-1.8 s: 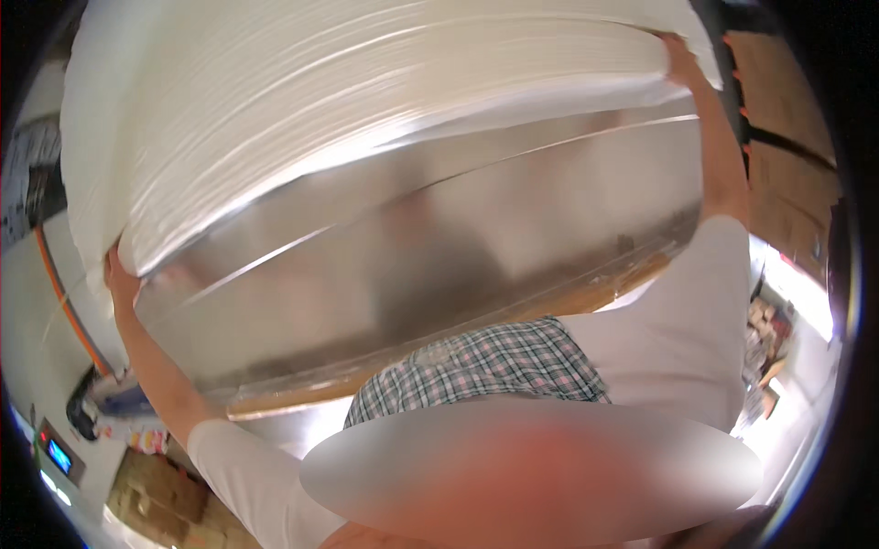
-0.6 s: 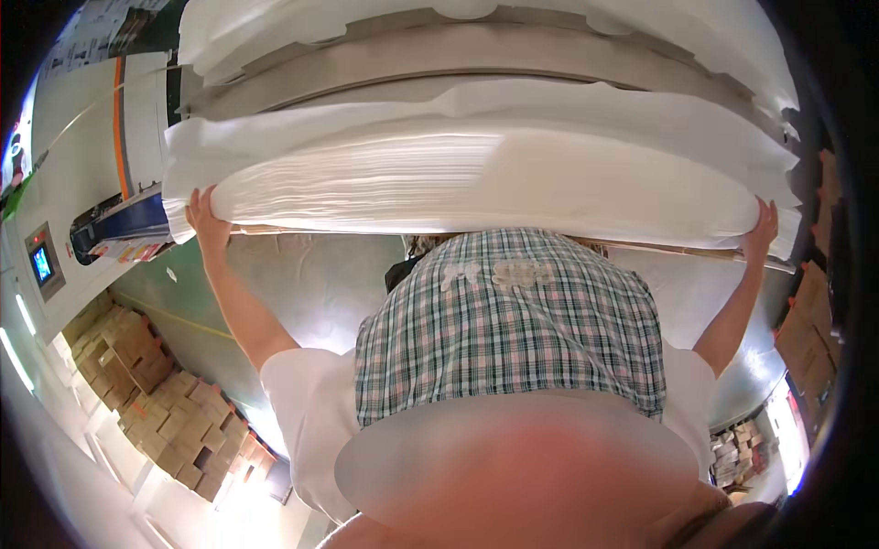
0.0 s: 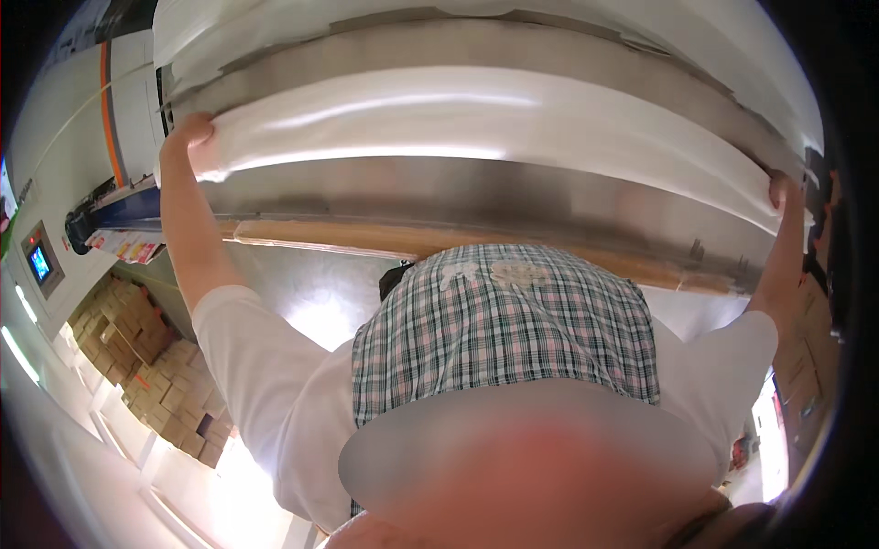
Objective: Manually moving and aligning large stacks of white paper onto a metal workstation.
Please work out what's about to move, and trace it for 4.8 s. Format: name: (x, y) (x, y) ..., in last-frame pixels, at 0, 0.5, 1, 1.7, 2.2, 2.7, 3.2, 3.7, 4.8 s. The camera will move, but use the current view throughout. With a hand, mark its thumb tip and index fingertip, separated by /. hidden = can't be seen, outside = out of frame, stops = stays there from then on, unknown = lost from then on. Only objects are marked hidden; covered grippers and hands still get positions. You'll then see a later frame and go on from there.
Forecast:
long stack of white paper: (488, 114) (483, 104) (477, 69) (430, 64) (437, 71) (454, 97) (479, 88) (523, 95) (343, 124)
left hand: (205, 140)/(216, 121) (262, 122)/(263, 105) (439, 169)/(439, 144) (198, 145)/(189, 135) (180, 110)/(180, 111) (193, 154)/(197, 150) (223, 131)/(220, 126) (276, 117)/(263, 107) (264, 185)/(256, 171)
right hand: (774, 193)/(767, 176) (776, 166)/(776, 148) (454, 97)/(439, 92) (360, 119)/(348, 118) (337, 122)/(323, 118) (456, 147)/(442, 132) (748, 165)/(757, 156) (799, 189)/(803, 189) (630, 151)/(620, 108)

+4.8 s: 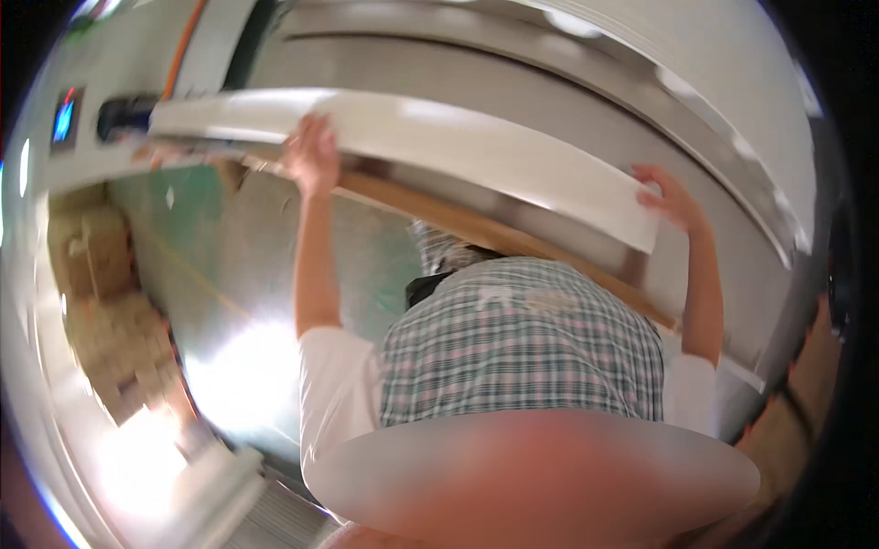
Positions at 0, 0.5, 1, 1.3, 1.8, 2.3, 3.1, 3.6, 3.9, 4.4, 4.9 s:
long stack of white paper: (398, 132) (311, 123) (128, 101) (128, 101) (128, 101) (128, 101) (128, 101) hidden hidden hidden hidden
long stack of white paper: hidden hidden hidden hidden hidden outside outside (551, 10) (578, 16) (610, 39) (613, 41)
left hand: (324, 135)/(323, 121) (345, 136)/(337, 123) (283, 51)/(284, 42) outside outside outside (376, 16)/outside (352, 9)/outside (342, 16)/outside (308, 23)/outside (309, 20)/outside
right hand: (639, 198)/(636, 168) (440, 145)/(446, 137) (507, 69)/(497, 79) (531, 70)/(517, 79) (543, 67)/(533, 81) (529, 76)/(526, 91) outside (587, 16)/(603, 13) (704, 132)/(711, 93) (773, 225)/(783, 191) (769, 216)/(781, 185)

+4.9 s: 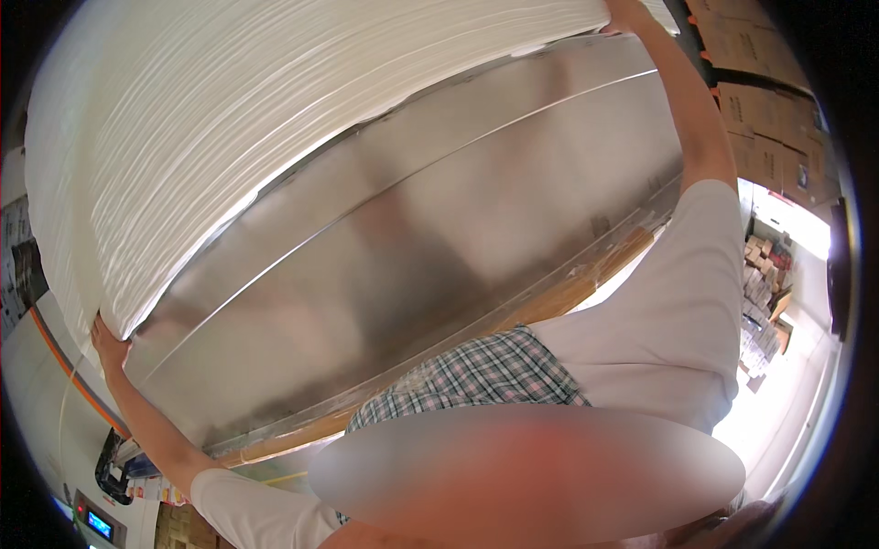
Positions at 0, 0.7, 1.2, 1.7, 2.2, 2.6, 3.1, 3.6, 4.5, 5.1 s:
long stack of white paper: (282, 99) (276, 151) (297, 301) (385, 345) (341, 273) (332, 296) (348, 313) (289, 340) (227, 382) (222, 387)
left hand: (124, 341)/(98, 311) (120, 338)/(96, 323) (117, 415)/(94, 415) (218, 437)/(198, 431) (177, 395)/(173, 378) (176, 410)/(168, 396) (396, 389)/(407, 386) (299, 357)/(280, 341) (176, 419)/(160, 412) (163, 431)/(157, 429)
right hand: (605, 38)/outside (635, 1)/outside (713, 74)/(718, 52) (656, 168)/(654, 147) (638, 95)/(606, 71) (609, 66)/(594, 46) (398, 299)/(381, 289) (403, 290)/(391, 291) (342, 305)/(331, 303) (336, 315)/(321, 313)

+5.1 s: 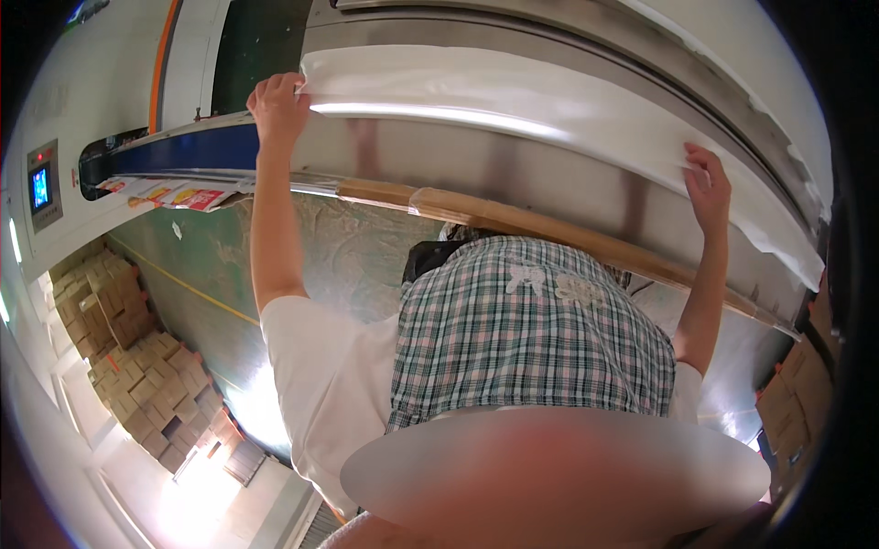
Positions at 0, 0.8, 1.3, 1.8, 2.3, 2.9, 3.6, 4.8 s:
long stack of white paper: (556, 104) (607, 146) (647, 153) (700, 173) (698, 172) (602, 132) (704, 173) (702, 173)
left hand: (302, 91)/(302, 81) (397, 79)/(391, 84) (412, 89)/(388, 84) (452, 90)/(428, 78) (486, 95)/(455, 81) (490, 95)/(459, 80) stops
right hand: (693, 171)/(693, 159) (741, 212)/(748, 200) (779, 224)/(785, 214) (808, 243)/(813, 244) (809, 245)/(812, 242) (820, 246)/(821, 243) (817, 238)/(820, 235) (812, 228)/(814, 224)

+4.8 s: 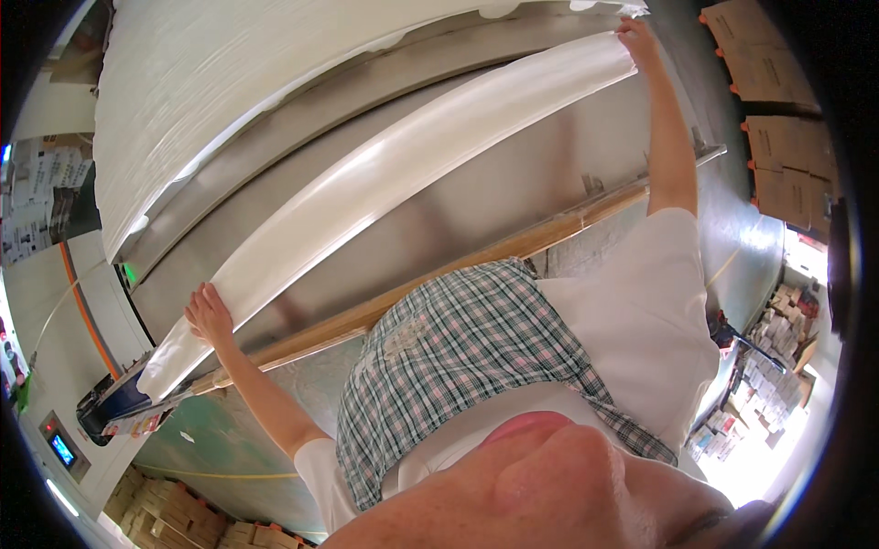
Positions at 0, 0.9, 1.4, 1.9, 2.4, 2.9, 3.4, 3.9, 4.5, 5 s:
long stack of white paper: (378, 172) (352, 204) (263, 302) (214, 336) (83, 405) (83, 405) (83, 405) (83, 405) (83, 405) hidden
long stack of white paper: hidden hidden hidden hidden hidden hidden hidden (185, 168) (207, 156) (248, 117)
left hand: (210, 285)/(200, 285) (204, 301)/(193, 300) (241, 338)/(223, 330) (245, 338)/(229, 331) (188, 316)/(180, 310) (104, 232)/(110, 226) (115, 233)/(118, 226) (140, 224)/(137, 214) (176, 231)/(153, 201) (166, 225)/(148, 187)
right hand: (620, 33)/(618, 27) (601, 55)/(591, 47) (488, 160)/(458, 132) (302, 284)/(293, 267) (301, 161)/(300, 173) (317, 129)/(321, 146) (324, 140)/(328, 158) (312, 165)/(321, 178) (164, 177)/(178, 164) (301, 71)/(313, 45)

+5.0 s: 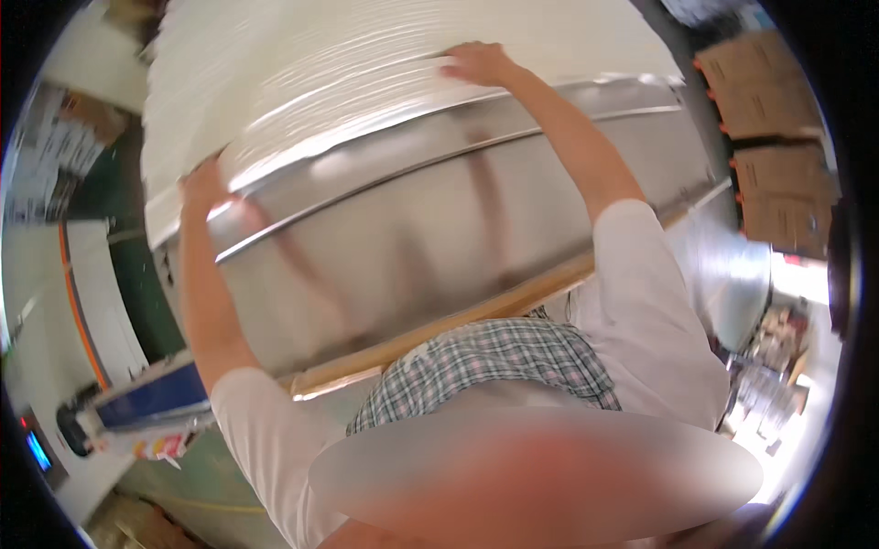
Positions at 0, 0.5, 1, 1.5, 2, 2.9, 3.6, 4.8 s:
long stack of white paper: (378, 99) (450, 71) (471, 86) (479, 109) (507, 266) (479, 214) (427, 225) (438, 241)
left hand: (235, 197)/(220, 149) (213, 227)/(193, 176) (208, 207)/(196, 180) (151, 262)/(125, 238) (252, 374)/(230, 355) (224, 293)/(223, 276) (398, 284)/(384, 259) (237, 297)/(237, 301)
right hand: (446, 72)/(451, 53) (628, 91)/(598, 52) (657, 81)/(648, 60) (699, 83)/(698, 67) (684, 182)/(684, 162) (675, 133)/(659, 119) (407, 237)/(397, 220) (578, 167)/(575, 154)

